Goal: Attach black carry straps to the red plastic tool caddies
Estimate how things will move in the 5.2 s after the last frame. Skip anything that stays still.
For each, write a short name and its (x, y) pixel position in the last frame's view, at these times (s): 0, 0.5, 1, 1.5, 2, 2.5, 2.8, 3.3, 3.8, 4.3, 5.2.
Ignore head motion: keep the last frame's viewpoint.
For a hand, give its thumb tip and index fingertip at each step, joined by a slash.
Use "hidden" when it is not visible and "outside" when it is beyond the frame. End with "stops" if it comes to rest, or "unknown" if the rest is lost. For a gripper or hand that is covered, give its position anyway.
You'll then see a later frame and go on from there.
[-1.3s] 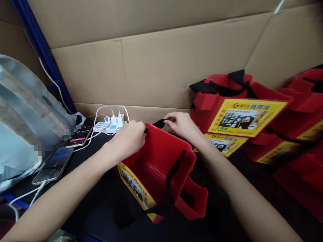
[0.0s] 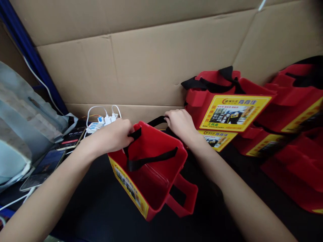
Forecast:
red plastic tool caddy with yellow label: (149, 171) (148, 171) (146, 173) (137, 184) (149, 185) stops
black carry strap with metal rings: (149, 159) (155, 146) (157, 145) (142, 149) (150, 139) (147, 136) (150, 137) (150, 141) (153, 138) (162, 133) (160, 129)
left hand: (133, 136)/(130, 142) (144, 122)/(146, 118) (141, 133)/(146, 127) (129, 143)/(128, 139) (155, 125)/(154, 125) (134, 133)/(137, 127) (162, 132)/(164, 131) (158, 126)/(154, 134) (155, 124)/(149, 132) (156, 115)/(160, 114) (154, 119)/(159, 116)
right hand: (162, 119)/(159, 120) (161, 124)/(158, 124) (153, 125)/(151, 126) (166, 132)/(164, 132) (157, 124)/(153, 124) (177, 118)/(169, 115) (163, 128)/(159, 129) (167, 144)/(169, 142) unknown

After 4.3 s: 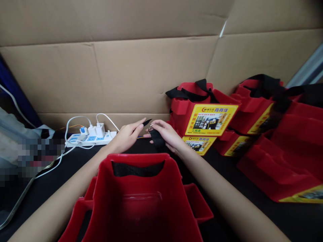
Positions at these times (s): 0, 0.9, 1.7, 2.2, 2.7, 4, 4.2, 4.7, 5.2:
black carry strap with metal rings: (150, 143) (149, 138) (146, 143) (146, 144) (143, 137) (138, 141) stops
left hand: (144, 125)/(147, 122) (142, 128)/(146, 124) (146, 132)/(153, 129) (154, 135)/(154, 128) (149, 131)/(148, 130) (141, 130)/(145, 130) (141, 130)/(144, 129) (146, 125)/(145, 127) (141, 123)/(143, 125)
right hand: (151, 125)/(151, 126) (152, 122)/(147, 118) (147, 129)/(149, 127) (149, 126)/(149, 126) (183, 100)/(187, 100) (144, 137)/(136, 134) (145, 138)/(140, 136) (152, 136)/(147, 138) (151, 132)/(149, 124)

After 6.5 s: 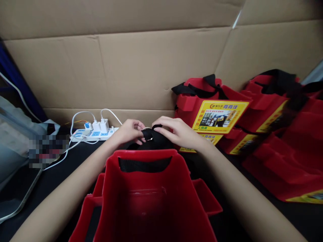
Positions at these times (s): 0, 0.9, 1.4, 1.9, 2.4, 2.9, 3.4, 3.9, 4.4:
black carry strap with metal rings: (152, 139) (151, 141) (151, 140) (150, 138) (150, 137) (146, 128) (149, 136) (150, 134) (147, 138)
left hand: (144, 134)/(145, 131) (149, 135)/(151, 135) (152, 132)/(154, 131) (149, 125)/(150, 124) (145, 123)/(144, 121) (123, 109)/(122, 105) (152, 130)/(148, 133) (149, 133)/(144, 128) (135, 135)/(122, 136)
right hand: (156, 129)/(150, 129) (152, 135)/(152, 131) (159, 129)/(157, 128) (154, 126)/(152, 122) (148, 129)/(148, 121) (155, 129)/(151, 119) (155, 139)/(149, 127) (160, 135)/(157, 130) (163, 142)/(156, 134)

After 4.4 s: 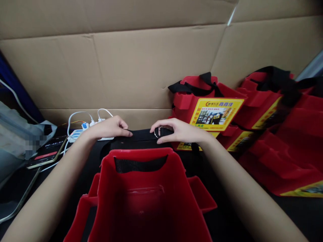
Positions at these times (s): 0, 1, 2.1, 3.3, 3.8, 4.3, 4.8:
red plastic tool caddy with yellow label: (143, 198) (143, 198) (143, 198) (143, 198) (141, 211) (192, 182) (223, 156)
black carry strap with metal rings: (144, 136) (153, 131) (172, 152) (144, 178) (144, 174) (188, 170) (222, 143)
left hand: (131, 135)/(118, 136) (153, 129)/(150, 130) (176, 164)/(184, 154) (135, 160)/(134, 149) (127, 190)/(129, 195) unknown
right hand: (159, 140)/(153, 132) (149, 124)/(144, 115) unknown

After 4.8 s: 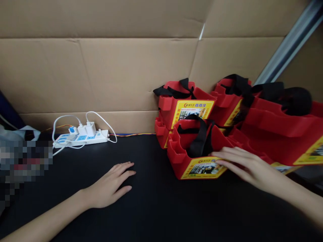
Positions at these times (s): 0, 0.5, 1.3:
left hand: (129, 186)/(136, 174) (128, 186)/(136, 172) (122, 175)/(129, 164)
right hand: (224, 159)/(211, 155) (161, 196)/(145, 189) (142, 172)/(134, 163)

